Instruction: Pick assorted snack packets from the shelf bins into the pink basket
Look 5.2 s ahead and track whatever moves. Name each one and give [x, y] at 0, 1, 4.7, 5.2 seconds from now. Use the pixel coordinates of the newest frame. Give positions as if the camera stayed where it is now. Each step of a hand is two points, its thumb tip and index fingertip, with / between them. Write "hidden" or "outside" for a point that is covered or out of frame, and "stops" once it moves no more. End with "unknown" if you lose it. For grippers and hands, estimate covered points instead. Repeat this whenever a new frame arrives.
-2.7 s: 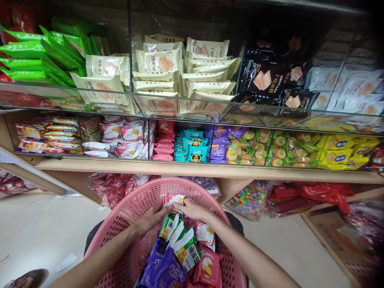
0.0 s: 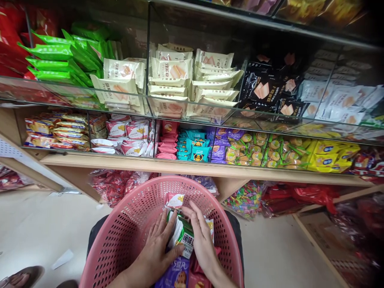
bunch of green and white cracker packets: [181, 233] [181, 234] [166, 231] [166, 231]
left hand: [182, 245]/[176, 213] [177, 230]/[165, 210] [142, 179]/[147, 179] [107, 148]/[113, 142]
right hand: [194, 212]/[190, 200] [188, 250]/[191, 230] [191, 198]/[191, 192] unknown

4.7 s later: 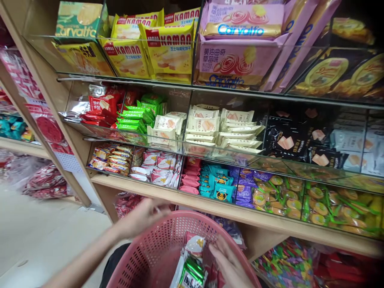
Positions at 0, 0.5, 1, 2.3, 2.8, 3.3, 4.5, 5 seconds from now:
pink plastic basket: [180, 268] [180, 278] [179, 287] [179, 287] [179, 287] [179, 287] [178, 246] [189, 257]
pink and white snack packet: hidden hidden hidden [212, 229] [203, 240] [199, 242] stops
left hand: [170, 210]/[172, 210] [144, 174]/[149, 169] [146, 165]/[147, 161] [211, 227]/[209, 213] [200, 226]/[196, 229] [195, 230]/[189, 234] [161, 207]/[161, 214] [161, 220]/[160, 214]

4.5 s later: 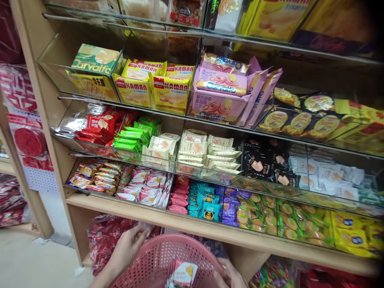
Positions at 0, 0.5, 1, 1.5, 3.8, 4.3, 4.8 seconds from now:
pink plastic basket: [168, 274] [179, 287] outside outside hidden hidden hidden
bunch of cream wafer packets: [221, 146] [221, 146] [221, 146] [221, 146] [220, 147] [223, 146] [239, 160]
left hand: [149, 231]/[148, 240] [147, 247]/[145, 241] [151, 247]/[146, 246] [149, 251]/[144, 247] unknown

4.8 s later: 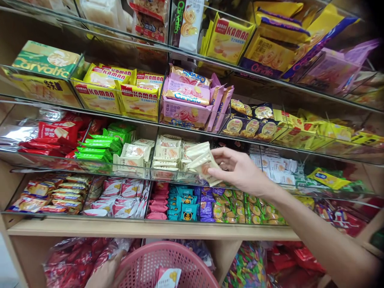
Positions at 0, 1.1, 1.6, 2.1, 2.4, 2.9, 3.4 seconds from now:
bunch of cream wafer packets: [204, 164] [182, 285] [184, 278] [181, 284] [178, 278] outside outside
right hand: [208, 171]/[204, 158] [181, 270]/[175, 274] [191, 246]/[176, 269] [186, 257]/[174, 276] [188, 245]/[172, 278] [177, 257]/[160, 286] [193, 261]/[183, 264]

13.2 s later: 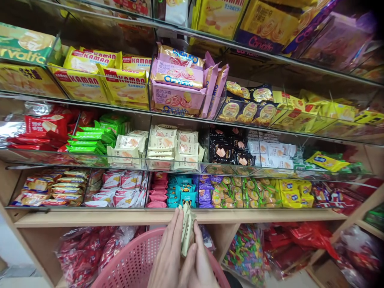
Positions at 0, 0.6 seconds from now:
left hand: [189, 246]/[182, 214] [173, 237]/[170, 213]

